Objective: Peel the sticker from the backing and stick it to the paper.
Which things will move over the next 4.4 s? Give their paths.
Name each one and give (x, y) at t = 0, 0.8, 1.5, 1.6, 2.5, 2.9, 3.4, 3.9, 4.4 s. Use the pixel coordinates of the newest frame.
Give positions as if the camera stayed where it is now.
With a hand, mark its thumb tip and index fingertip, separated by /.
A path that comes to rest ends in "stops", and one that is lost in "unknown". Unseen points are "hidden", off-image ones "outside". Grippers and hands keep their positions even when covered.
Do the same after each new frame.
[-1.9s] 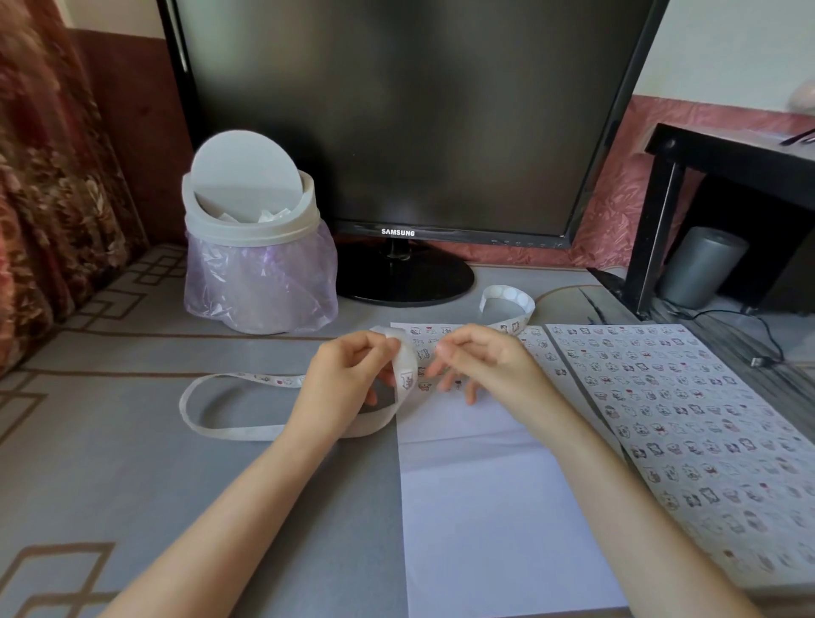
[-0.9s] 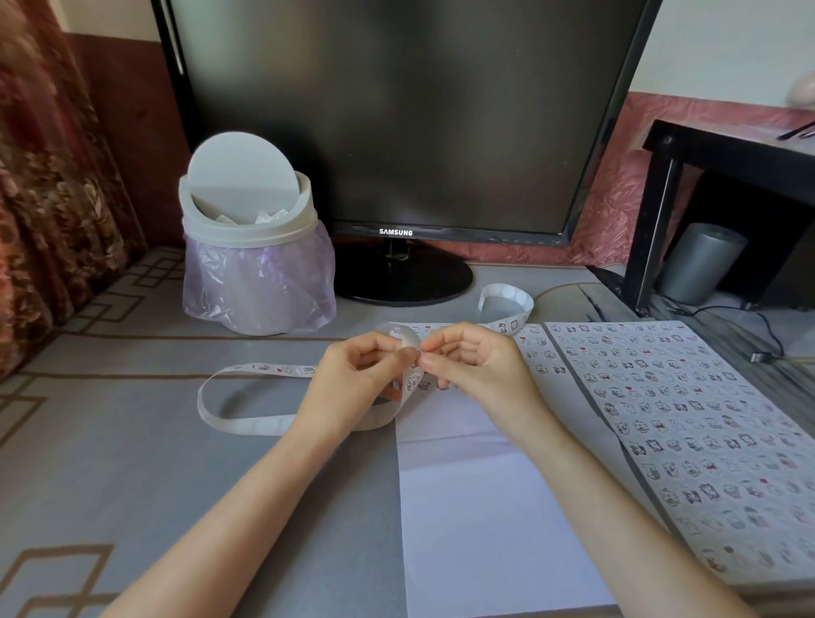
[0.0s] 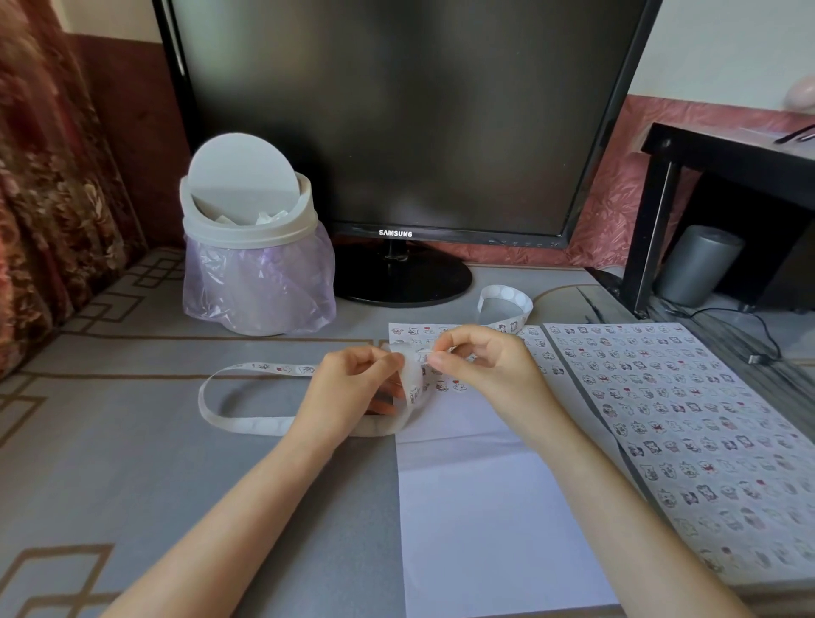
small round cartoon sticker: (424, 358) (478, 383) stops
left hand: (400, 352)/(403, 373) (401, 367)/(406, 385) stops
right hand: (428, 358)/(431, 355) (478, 375)/(478, 377) (479, 374)/(477, 375) (479, 374)/(477, 375) (475, 378)/(481, 376) (466, 367)/(486, 367) (463, 365)/(486, 370) (479, 381)/(490, 371) (483, 370)/(491, 368)

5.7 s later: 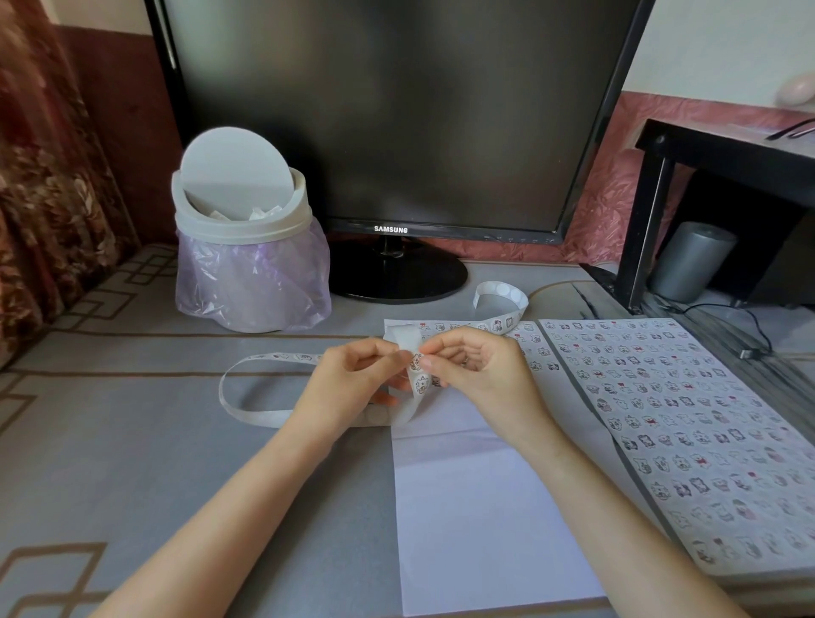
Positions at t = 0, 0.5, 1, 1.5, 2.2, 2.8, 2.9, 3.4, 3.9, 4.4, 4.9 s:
long white sticker backing strip: (407, 339) (407, 336) (408, 347) (412, 373) stops
small round cartoon sticker: (418, 361) (419, 359) (421, 369) (490, 359) (491, 378) stops
small round cartoon sticker: (420, 382) (421, 381) (423, 389) (424, 399) stops
left hand: (410, 350)/(414, 365) (413, 350)/(421, 367) (409, 350)/(411, 371) (402, 363)/(401, 384) stops
right hand: (420, 363)/(421, 350) (420, 360)/(422, 350) (417, 369)/(422, 367) (493, 354)/(495, 354) (491, 371)/(493, 372) (490, 372)/(492, 373) (489, 372)/(493, 373) (487, 373)/(494, 372) (479, 365)/(502, 362) (482, 376)/(502, 362) (488, 366)/(502, 361)

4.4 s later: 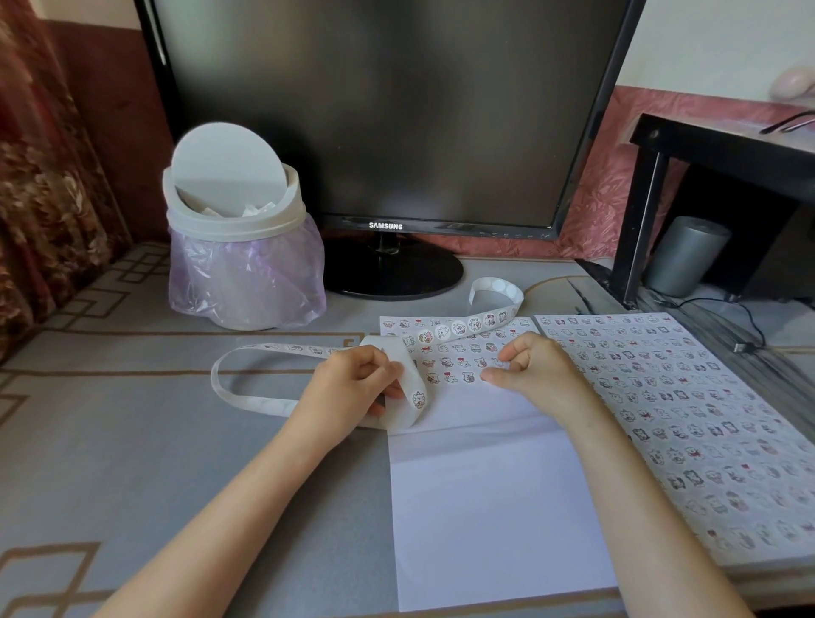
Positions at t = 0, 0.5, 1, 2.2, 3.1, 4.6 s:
long white sticker backing strip: (410, 371) (410, 371) (403, 347) (407, 347) (401, 338) (406, 359)
small round cartoon sticker: (419, 399) (418, 398) (410, 368) (416, 357) (416, 363) (426, 364)
left hand: (397, 359)/(395, 381) (397, 360)/(395, 381) (386, 335)/(390, 358) (412, 354)/(415, 367) (407, 348)/(407, 373) (398, 347)/(400, 373)
right hand: (478, 371)/(497, 358) (484, 361)/(498, 357) (424, 356)/(427, 351) (415, 361)/(418, 350) (413, 364)/(418, 356) (416, 362)/(423, 359)

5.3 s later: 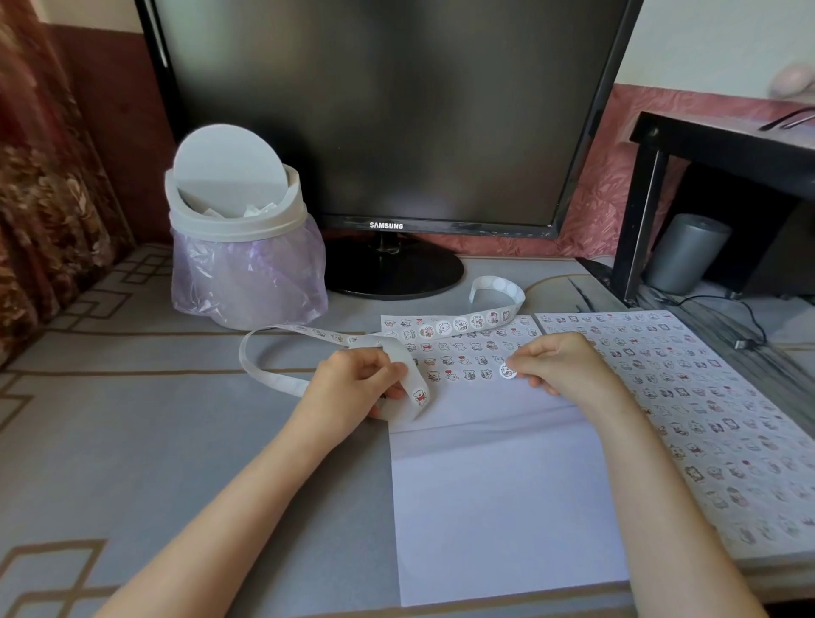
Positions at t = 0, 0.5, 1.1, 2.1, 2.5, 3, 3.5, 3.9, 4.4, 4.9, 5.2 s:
long white sticker backing strip: (411, 372) (412, 373) (412, 373) (413, 374) (412, 373) (413, 372) (404, 351) (405, 340) (403, 339) (409, 338) (409, 348)
small round cartoon sticker: (420, 395) (420, 396) (421, 396) (421, 397) (420, 396) (421, 395) (412, 370) (416, 356) (418, 358) (422, 367) (420, 372)
left hand: (403, 361)/(397, 388) (403, 362)/(397, 387) (403, 361)/(398, 387) (404, 362)/(397, 389) (403, 361)/(396, 388) (403, 361)/(398, 388) (390, 337)/(395, 367) (415, 357)/(417, 366) (417, 362)/(421, 366) (415, 353)/(422, 366) (404, 350)/(408, 370)
right hand: (506, 364)/(509, 364) (504, 365)/(507, 365) (505, 365)/(507, 366) (498, 359)/(515, 360) (504, 367)/(515, 360) (494, 341)/(497, 344) (413, 377)/(418, 360) (423, 362)/(421, 350) (423, 363)/(422, 351) (421, 370)/(424, 360) (417, 372)/(423, 366)

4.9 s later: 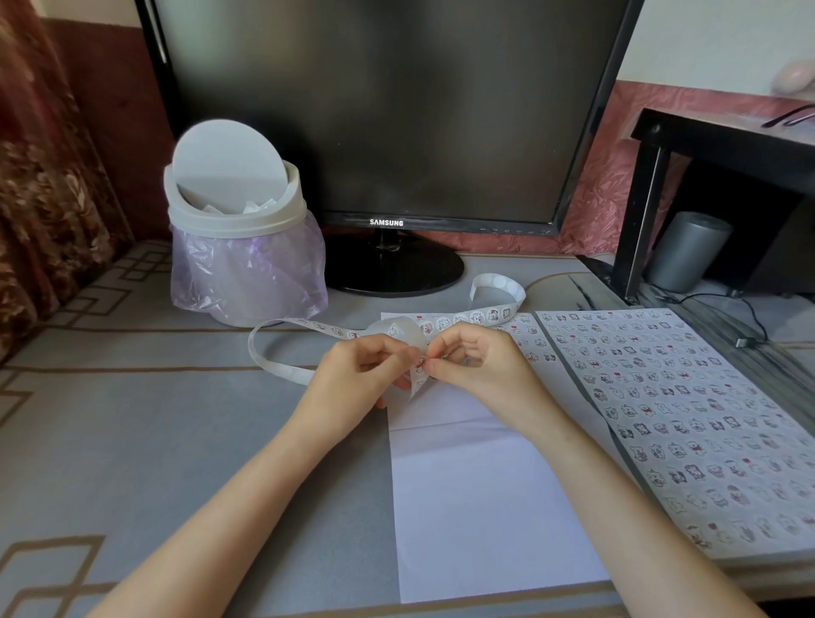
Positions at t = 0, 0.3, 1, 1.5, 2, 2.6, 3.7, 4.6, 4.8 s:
long white sticker backing strip: (409, 335) (409, 345) (415, 368) (415, 368) (414, 368) (415, 368) (415, 369) (403, 346) (402, 342)
small round cartoon sticker: (422, 364) (420, 369) (528, 363) (522, 367) (523, 370) (522, 369) (523, 369) hidden hidden
small round cartoon sticker: hidden hidden (416, 396) (417, 395) (416, 395) (417, 394) (417, 395) (409, 365) (414, 362)
left hand: (415, 350)/(422, 363) (404, 348)/(408, 367) (403, 358)/(404, 380) (403, 358)/(405, 379) (404, 358)/(405, 381) (402, 359)/(406, 380) (403, 358)/(404, 381) (385, 331)/(393, 347) (388, 327)/(400, 344)
right hand: (421, 367)/(424, 357) (417, 369)/(423, 363) (529, 357)/(529, 356) (521, 363)/(525, 364) (522, 365)/(524, 368) (517, 366)/(527, 363) (518, 363)/(533, 357) (412, 367)/(421, 352) (415, 364)/(421, 352)

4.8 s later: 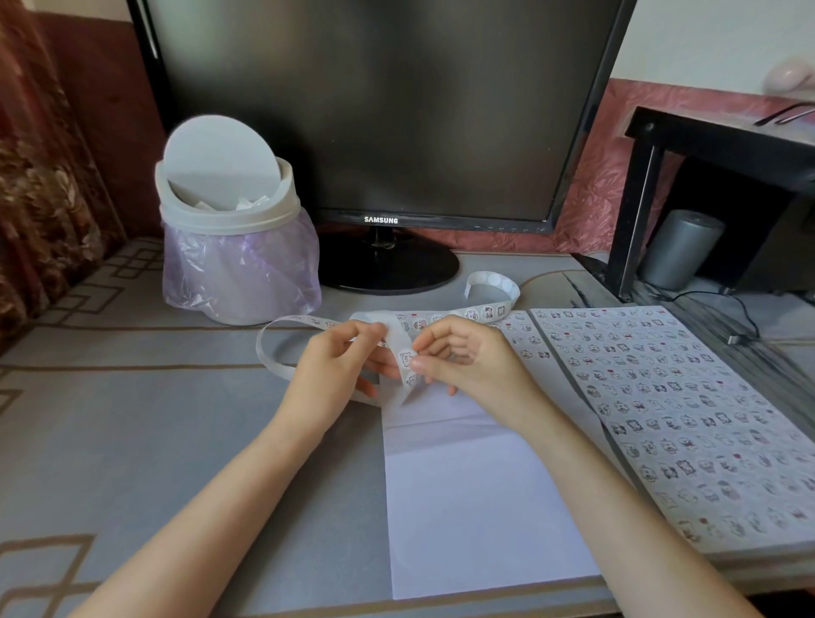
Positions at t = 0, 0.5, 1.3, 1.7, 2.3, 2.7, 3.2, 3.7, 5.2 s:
long white sticker backing strip: (396, 339) (400, 333) (405, 343) (409, 368) (410, 368) (411, 369) (411, 369) (412, 368) (406, 359)
small round cartoon sticker: (407, 359) (415, 353) (418, 360) (452, 330) (534, 362) (534, 367) stops
left hand: (382, 324)/(394, 342) (410, 347)/(411, 353) (402, 342)/(408, 359) (398, 357)/(401, 374) (399, 358)/(401, 376) (400, 357)/(402, 377) (400, 359)/(401, 377) (400, 357)/(403, 376) (392, 346)/(398, 366)
right hand: (409, 361)/(415, 350) (418, 350)/(415, 341) (411, 362)/(418, 357) (455, 327)/(456, 326) (533, 356)/(534, 354) (530, 360)/(532, 358) (528, 362)/(532, 359) (525, 362)/(531, 359) (508, 327)/(508, 327)

